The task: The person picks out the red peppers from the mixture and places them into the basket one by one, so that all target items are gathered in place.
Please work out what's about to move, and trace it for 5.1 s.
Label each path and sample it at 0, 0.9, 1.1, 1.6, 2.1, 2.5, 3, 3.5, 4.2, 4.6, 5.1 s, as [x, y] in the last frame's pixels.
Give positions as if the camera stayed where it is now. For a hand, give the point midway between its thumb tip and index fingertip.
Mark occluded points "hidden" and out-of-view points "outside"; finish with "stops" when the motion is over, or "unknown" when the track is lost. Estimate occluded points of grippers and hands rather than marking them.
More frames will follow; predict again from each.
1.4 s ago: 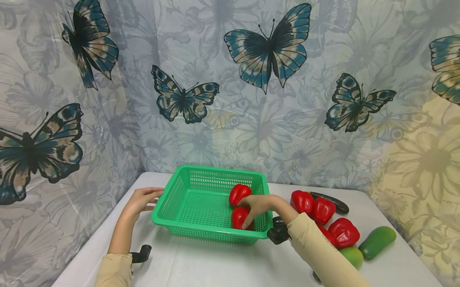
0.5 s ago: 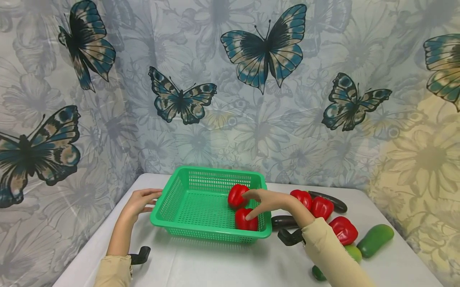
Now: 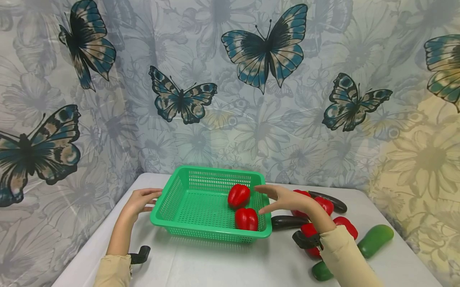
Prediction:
red bell pepper: [344, 229] [344, 229] [344, 229] [344, 229] [344, 229] [344, 229] [344, 228] [345, 222] [332, 200] [315, 191] [292, 181]
right hand: [264, 201] [302, 199] [310, 201] [331, 208] [348, 220] [349, 224] [350, 225] [353, 217] [341, 197] [323, 188] [299, 178]

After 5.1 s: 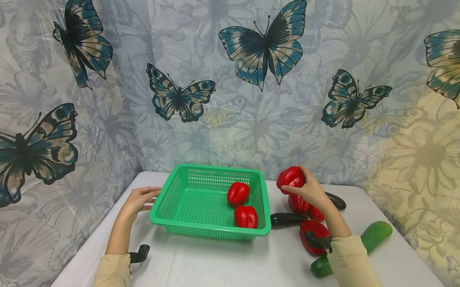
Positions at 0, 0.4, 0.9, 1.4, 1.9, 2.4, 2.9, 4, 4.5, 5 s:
red bell pepper: [290, 179] [273, 176] [255, 173] [244, 173] [232, 174] [224, 178] [221, 183] [219, 189] [223, 193] [223, 194]
right hand: [298, 176] [280, 172] [262, 169] [249, 170] [238, 171] [230, 175] [226, 179] [222, 187] [225, 192] [226, 193]

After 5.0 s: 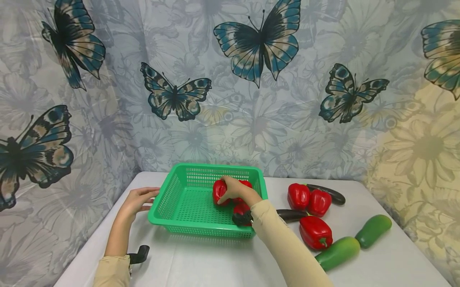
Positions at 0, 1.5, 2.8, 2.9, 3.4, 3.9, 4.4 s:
right hand: [225, 191] [225, 189] [235, 180] [237, 179] [252, 178] [279, 178] [307, 183]

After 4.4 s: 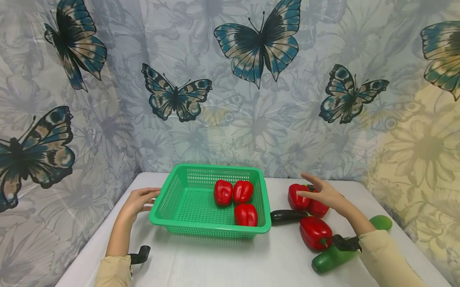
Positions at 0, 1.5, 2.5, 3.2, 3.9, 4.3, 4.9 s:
red bell pepper: [318, 206] [327, 202] [325, 192] [316, 182] [295, 174] [281, 173] [264, 175]
right hand: [307, 184] [334, 200] [334, 190] [324, 179] [304, 172] [289, 169] [272, 171]

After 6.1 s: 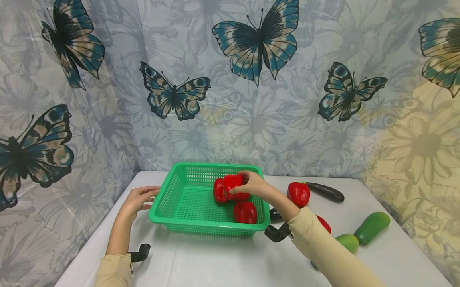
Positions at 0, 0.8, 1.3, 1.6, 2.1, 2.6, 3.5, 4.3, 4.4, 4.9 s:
red bell pepper: [234, 187] [227, 197] [222, 200] [221, 202] [220, 204] [220, 205] [220, 206] [221, 209] stops
right hand: [240, 183] [231, 194] [228, 198] [227, 200] [226, 201] [225, 203] [227, 204] [227, 210] stops

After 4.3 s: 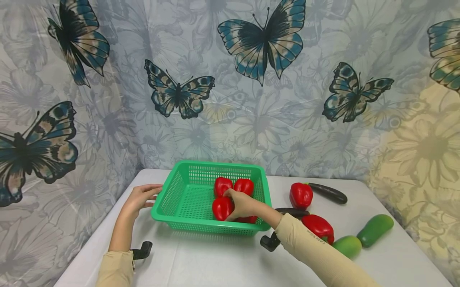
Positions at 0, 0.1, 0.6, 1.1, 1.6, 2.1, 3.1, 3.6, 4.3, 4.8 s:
right hand: [229, 209] [230, 209] [233, 208] [240, 198] [261, 186] [286, 178] [307, 188] [309, 192] stops

